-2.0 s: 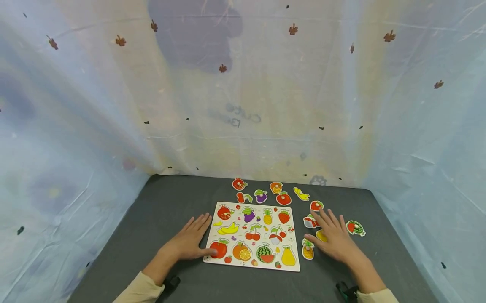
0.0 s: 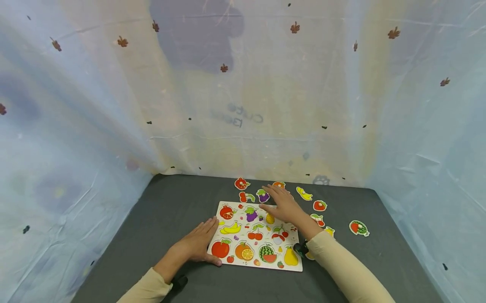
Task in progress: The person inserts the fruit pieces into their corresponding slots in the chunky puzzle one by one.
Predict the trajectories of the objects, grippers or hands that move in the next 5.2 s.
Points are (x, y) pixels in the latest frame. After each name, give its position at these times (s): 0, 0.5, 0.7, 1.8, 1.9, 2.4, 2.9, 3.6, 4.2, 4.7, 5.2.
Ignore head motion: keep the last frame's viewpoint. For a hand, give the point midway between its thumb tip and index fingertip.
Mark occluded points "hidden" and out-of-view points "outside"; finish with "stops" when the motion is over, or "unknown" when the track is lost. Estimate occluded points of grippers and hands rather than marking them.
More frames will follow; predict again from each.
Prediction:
red pomegranate puzzle piece: (241, 183) (241, 183) (241, 183) (241, 183) (241, 183) (241, 183) (241, 184) (237, 188) (235, 188) (234, 188) (234, 195)
right hand: (259, 197) (255, 193) (252, 190) (242, 185) (242, 185) (239, 187) (236, 188) (232, 190) (230, 193) stops

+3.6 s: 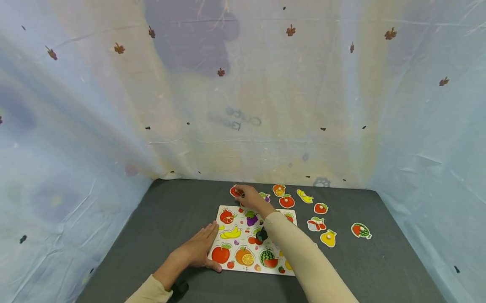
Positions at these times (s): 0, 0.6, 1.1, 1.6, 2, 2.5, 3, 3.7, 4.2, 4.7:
red pomegranate puzzle piece: (236, 191) (235, 191) (234, 192) (233, 198) (233, 199) (232, 201) (228, 209) (226, 216) stops
right hand: (232, 193) (229, 197) (229, 196) (229, 196) (228, 198) (227, 201) (223, 208) (221, 214) stops

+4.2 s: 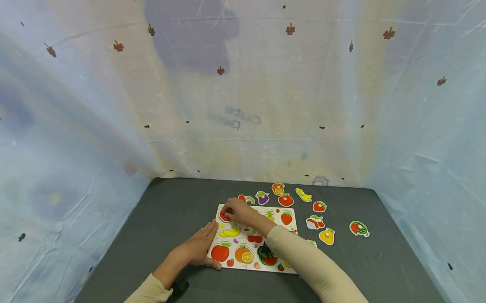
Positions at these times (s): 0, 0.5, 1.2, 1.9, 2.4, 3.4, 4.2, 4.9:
right hand: (219, 215) (219, 216) (219, 217) (226, 210) (243, 202) (259, 198) stops

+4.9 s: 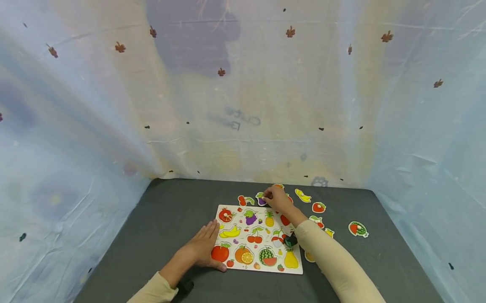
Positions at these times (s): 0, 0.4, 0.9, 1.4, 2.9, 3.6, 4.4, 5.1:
purple grapes puzzle piece: (261, 199) (261, 200) (258, 203) (253, 209) (250, 217) stops
right hand: (259, 200) (259, 201) (256, 205) (251, 210) (247, 218) (247, 217) (247, 218) (259, 214)

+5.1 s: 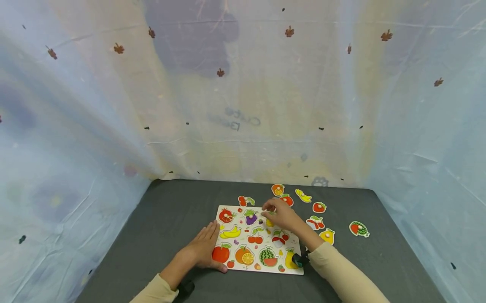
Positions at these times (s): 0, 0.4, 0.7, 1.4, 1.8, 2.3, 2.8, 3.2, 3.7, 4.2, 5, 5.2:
yellow pineapple puzzle piece: hidden (311, 252) (311, 252) (311, 252) (311, 252) (311, 252) (311, 253) (311, 253) (311, 252) (309, 249) (298, 238) (296, 236)
right hand: (259, 214) (268, 215) (275, 217) (293, 227) (300, 238) (306, 252) (307, 255) (308, 255) (308, 255) (307, 252) (296, 239) (293, 237)

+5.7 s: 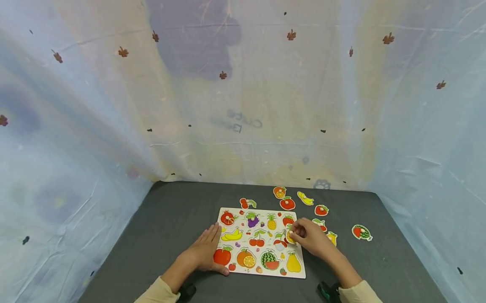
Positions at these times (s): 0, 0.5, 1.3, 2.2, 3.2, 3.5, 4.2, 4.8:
yellow pineapple puzzle piece: (291, 234) (283, 228) (273, 223) stops
right hand: (288, 235) (280, 229) (272, 224) (269, 223) (268, 223) (268, 223) (271, 224) (277, 226)

